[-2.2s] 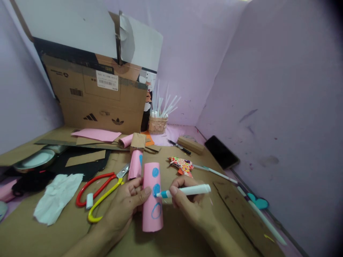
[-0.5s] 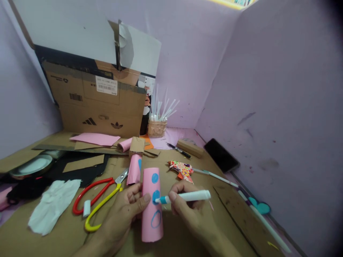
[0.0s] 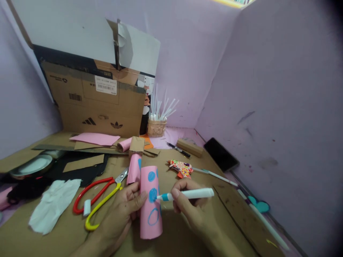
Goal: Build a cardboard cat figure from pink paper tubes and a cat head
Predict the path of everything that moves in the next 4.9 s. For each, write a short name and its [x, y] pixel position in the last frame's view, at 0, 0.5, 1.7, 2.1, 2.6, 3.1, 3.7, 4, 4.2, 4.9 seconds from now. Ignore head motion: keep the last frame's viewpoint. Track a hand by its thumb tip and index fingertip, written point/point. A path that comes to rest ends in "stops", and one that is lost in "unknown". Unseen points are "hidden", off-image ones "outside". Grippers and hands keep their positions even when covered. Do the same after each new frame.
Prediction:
large pink paper tube with blue dots: [151, 203] [150, 203] [151, 203] [151, 203] [151, 203] [151, 202] [144, 193] [145, 193] [144, 188] [141, 193]
white marker with blue tip: [185, 195] [185, 195] [186, 191] [187, 192] [185, 193] [188, 191] [185, 204] [180, 186] [165, 198] [167, 203]
left hand: [153, 190]/[156, 184] [153, 190]/[156, 186] [152, 192]/[154, 183] [152, 192]/[155, 184] [153, 192]/[156, 184] [151, 190]/[153, 183] [146, 183]/[147, 177] [145, 183]/[146, 175] [142, 184]/[143, 175] [137, 189]/[146, 179]
right hand: [171, 189]/[172, 199] [171, 189]/[172, 199] [173, 185]/[173, 194] [173, 185]/[173, 194] [172, 185]/[172, 197] [177, 183]/[173, 188] [169, 198]/[167, 208] [166, 186]/[167, 177] [152, 206]/[153, 192] [150, 212]/[158, 198]

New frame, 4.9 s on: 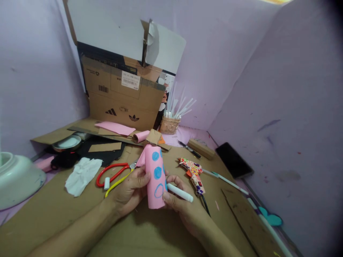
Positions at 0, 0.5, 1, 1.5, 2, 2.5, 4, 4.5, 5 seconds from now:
white marker with blue tip: [177, 191] [202, 185] [190, 189] [189, 189] [188, 189] [187, 191] [190, 191] [185, 191] [187, 190]
left hand: [153, 173]/[160, 167] [155, 171]/[158, 165] [157, 173]/[159, 162] [158, 172]/[161, 167] [159, 174]/[161, 166] [159, 173]/[161, 166] [156, 173]/[160, 161] [157, 174]/[160, 161] [157, 173]/[158, 159]
right hand: [163, 195]/[169, 186] [194, 179]/[185, 175] [179, 180]/[176, 191] [179, 180]/[176, 191] [178, 181]/[175, 193] [175, 182]/[173, 194] [180, 182]/[176, 194] [175, 184]/[171, 193] [177, 181]/[174, 191]

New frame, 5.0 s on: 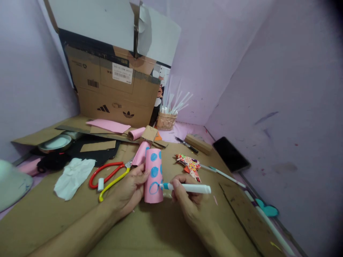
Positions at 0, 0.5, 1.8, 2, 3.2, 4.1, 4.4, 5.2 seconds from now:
white marker with blue tip: [185, 188] [184, 189] [183, 189] [181, 190] [181, 193] [184, 191] [183, 193] [180, 197]
right hand: [174, 180]/[171, 190] [173, 181]/[171, 194] [172, 181]/[169, 194] [169, 183]/[166, 195] [168, 185]/[166, 198] [170, 184]/[168, 196] [169, 186]/[166, 196] [165, 190]/[164, 201]

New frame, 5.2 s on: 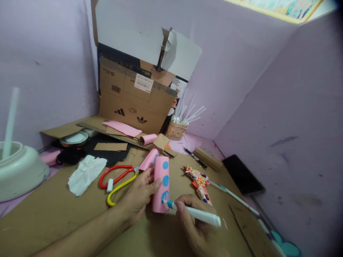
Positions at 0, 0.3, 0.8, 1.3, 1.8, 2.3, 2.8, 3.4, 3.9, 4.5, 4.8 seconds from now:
white marker with blue tip: [192, 212] [192, 211] [194, 208] [194, 207] [195, 206] [197, 204] [196, 204] [196, 203] [197, 203] [196, 205] [197, 202]
right hand: [178, 202]/[174, 213] [178, 202]/[174, 212] [180, 199]/[177, 210] [182, 198]/[178, 208] [183, 196]/[180, 209] [185, 195]/[181, 206] [186, 196]/[180, 207] [187, 195]/[182, 205] [188, 193]/[181, 203] [185, 197]/[180, 208] [187, 193]/[181, 203]

